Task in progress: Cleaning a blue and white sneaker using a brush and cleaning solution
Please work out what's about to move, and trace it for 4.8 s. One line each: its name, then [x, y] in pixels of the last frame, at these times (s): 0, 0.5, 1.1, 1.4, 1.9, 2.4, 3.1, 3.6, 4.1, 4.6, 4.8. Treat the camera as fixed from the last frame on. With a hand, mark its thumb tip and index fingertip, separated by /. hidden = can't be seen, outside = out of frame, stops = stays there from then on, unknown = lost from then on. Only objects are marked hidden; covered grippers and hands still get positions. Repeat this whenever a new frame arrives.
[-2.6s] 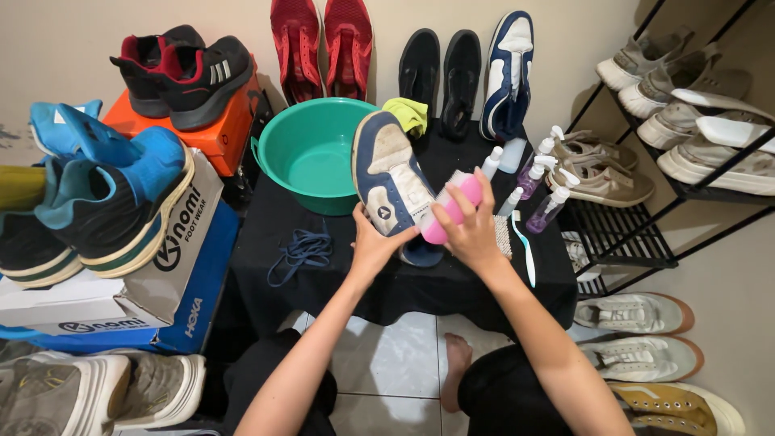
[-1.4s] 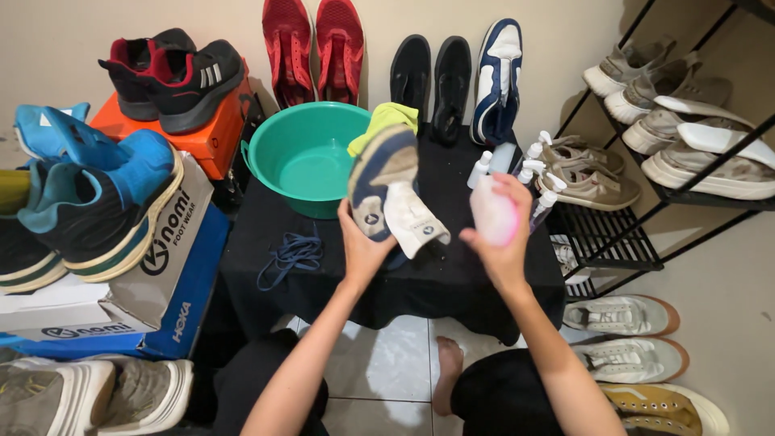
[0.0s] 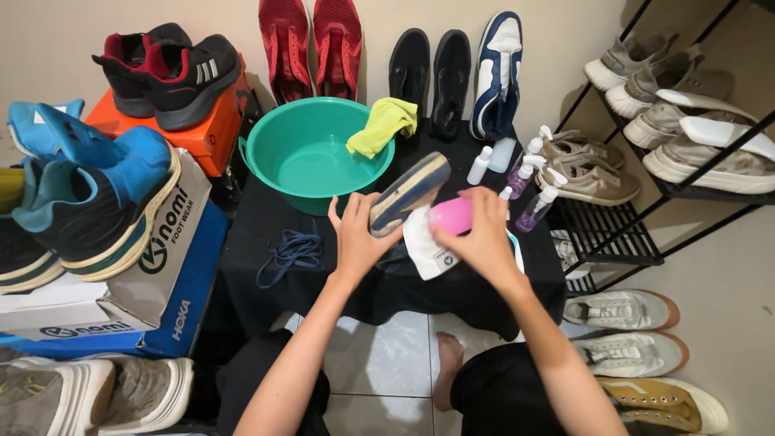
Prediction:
pink scrub brush: [454, 217] [460, 208] [463, 206] [460, 209] [463, 207] [466, 207] [454, 223] [457, 226] [458, 232] [458, 231] [465, 225]
left hand: [408, 225]/[382, 197] [406, 226]/[379, 198] [405, 224]/[377, 202] [400, 225]/[367, 187] [399, 226]/[363, 185] [399, 229]/[365, 188] stops
right hand: [430, 234]/[460, 195] [436, 224]/[463, 187] [438, 221]/[467, 184] [434, 226]/[467, 183] [436, 233]/[467, 186] [437, 231]/[467, 184] [431, 251]/[452, 197] [434, 255]/[457, 201] [436, 259]/[458, 208] [437, 260]/[458, 208] [441, 248]/[468, 203]

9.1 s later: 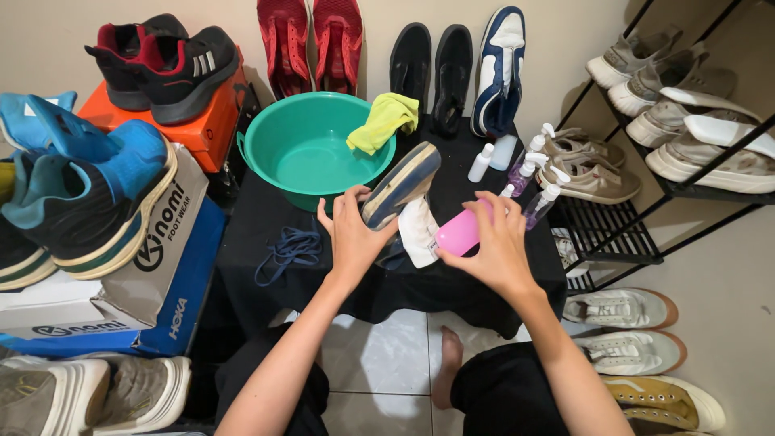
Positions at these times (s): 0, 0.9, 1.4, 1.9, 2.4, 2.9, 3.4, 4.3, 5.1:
pink scrub brush: [463, 229] [455, 232] [450, 235] [445, 238] [462, 235] [460, 235] [463, 235] [459, 233] [456, 220]
right hand: [439, 256]/[465, 208] [428, 258]/[458, 209] [423, 259]/[451, 210] [419, 263]/[448, 215] [436, 259]/[465, 211] [433, 260]/[462, 213] [438, 259]/[465, 213] [437, 259]/[460, 210] [433, 241]/[461, 194]

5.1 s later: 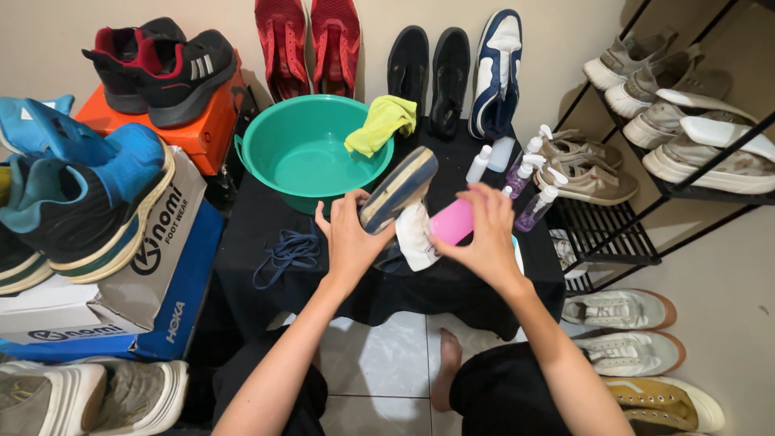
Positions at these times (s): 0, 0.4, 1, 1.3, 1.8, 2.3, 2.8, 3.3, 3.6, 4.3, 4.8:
blue and white sneaker: [401, 202] [403, 204] [405, 206] [404, 206] [403, 206] [401, 203] [403, 203] [400, 201] [395, 199] [384, 185] [375, 179]
pink scrub brush: [453, 222] [450, 225] [457, 218] [450, 224] [451, 219] [457, 218] [438, 231] [435, 220] [431, 222] [376, 266] [369, 248]
left hand: [400, 225]/[368, 198] [400, 226]/[369, 198] [400, 228]/[370, 201] [399, 229]/[369, 200] [398, 229]/[369, 198] [396, 227]/[366, 194] [401, 234]/[374, 181] [390, 214]/[375, 183] [395, 213]/[375, 182] [375, 181]/[363, 183] [368, 178]/[356, 185]
right hand: [430, 243]/[458, 196] [429, 253]/[451, 201] [432, 242]/[461, 193] [427, 249]/[450, 197] [429, 242]/[456, 194] [434, 237]/[461, 191] [418, 255]/[438, 205] [413, 255]/[439, 197] [412, 261]/[428, 203] [376, 300]/[367, 241] [360, 278]/[374, 218]

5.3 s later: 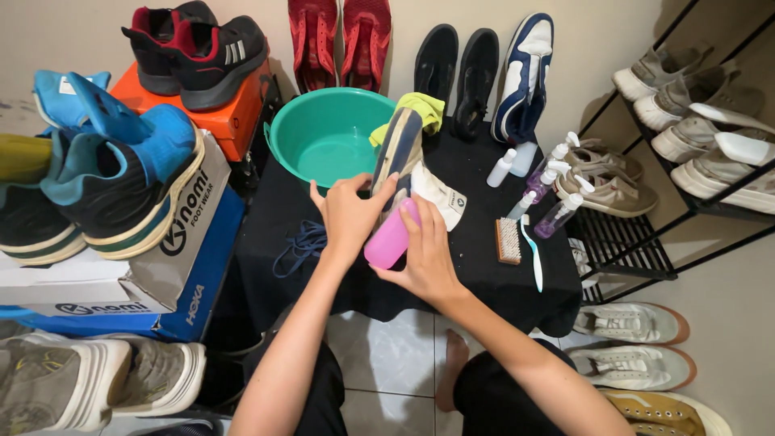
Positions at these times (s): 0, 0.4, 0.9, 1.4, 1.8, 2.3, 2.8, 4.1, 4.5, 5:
blue and white sneaker: [400, 173] [399, 172] [394, 175] [406, 181] [401, 190] [400, 178] [395, 186] [399, 192] [401, 187] [387, 189]
pink scrub brush: [391, 235] [394, 239] [396, 266] [408, 247] [410, 261] [414, 233] [412, 239] [424, 246] [423, 247] [415, 258]
left hand: [401, 175]/[382, 180] [408, 174]/[385, 179] [395, 175]/[366, 165] [410, 192]/[377, 165] [411, 193]/[384, 134] [431, 200]/[375, 141] [418, 187]/[373, 156] [356, 164]/[365, 151] [433, 211]/[375, 150] [414, 219]/[351, 143]
right hand: [370, 262]/[400, 202] [378, 265]/[400, 210] [390, 295]/[390, 240] [389, 280]/[410, 213] [400, 296]/[405, 230] [398, 264]/[424, 226] [400, 272]/[416, 225] [415, 275]/[429, 235] [417, 275]/[428, 237] [416, 284]/[407, 250]

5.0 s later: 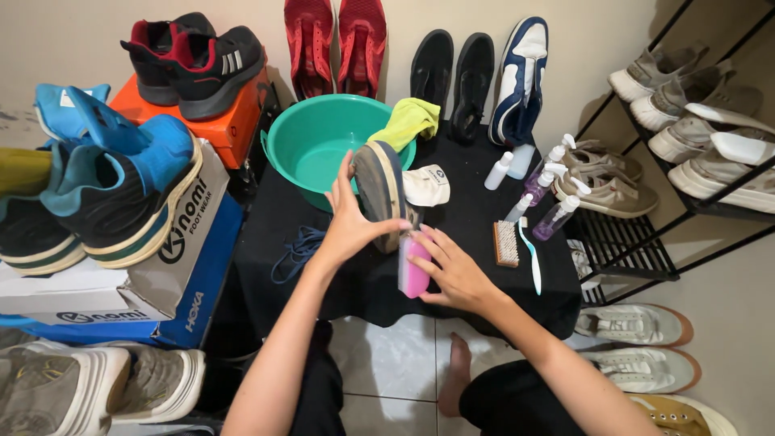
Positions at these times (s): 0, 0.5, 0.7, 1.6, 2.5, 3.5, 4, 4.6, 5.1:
blue and white sneaker: [385, 195] [377, 195] [377, 199] [369, 197] [374, 200] stops
pink scrub brush: [414, 263] [438, 251] [483, 226] [451, 228] [483, 220] [488, 212] [489, 214] stops
left hand: [411, 224]/[349, 150] [398, 201]/[332, 170] [363, 181]/[326, 190] [356, 187]/[322, 200] [336, 189]/[330, 181] [340, 190]/[334, 177] [329, 185]/[340, 175] [319, 184]/[336, 175] [343, 188]/[335, 175]
right hand: [416, 289]/[405, 255] [433, 291]/[444, 231] [453, 260]/[508, 203] [417, 255]/[473, 198] [462, 235]/[502, 194] [483, 215]/[501, 193] [467, 225]/[507, 192] [475, 228]/[508, 198] [462, 230]/[513, 196]

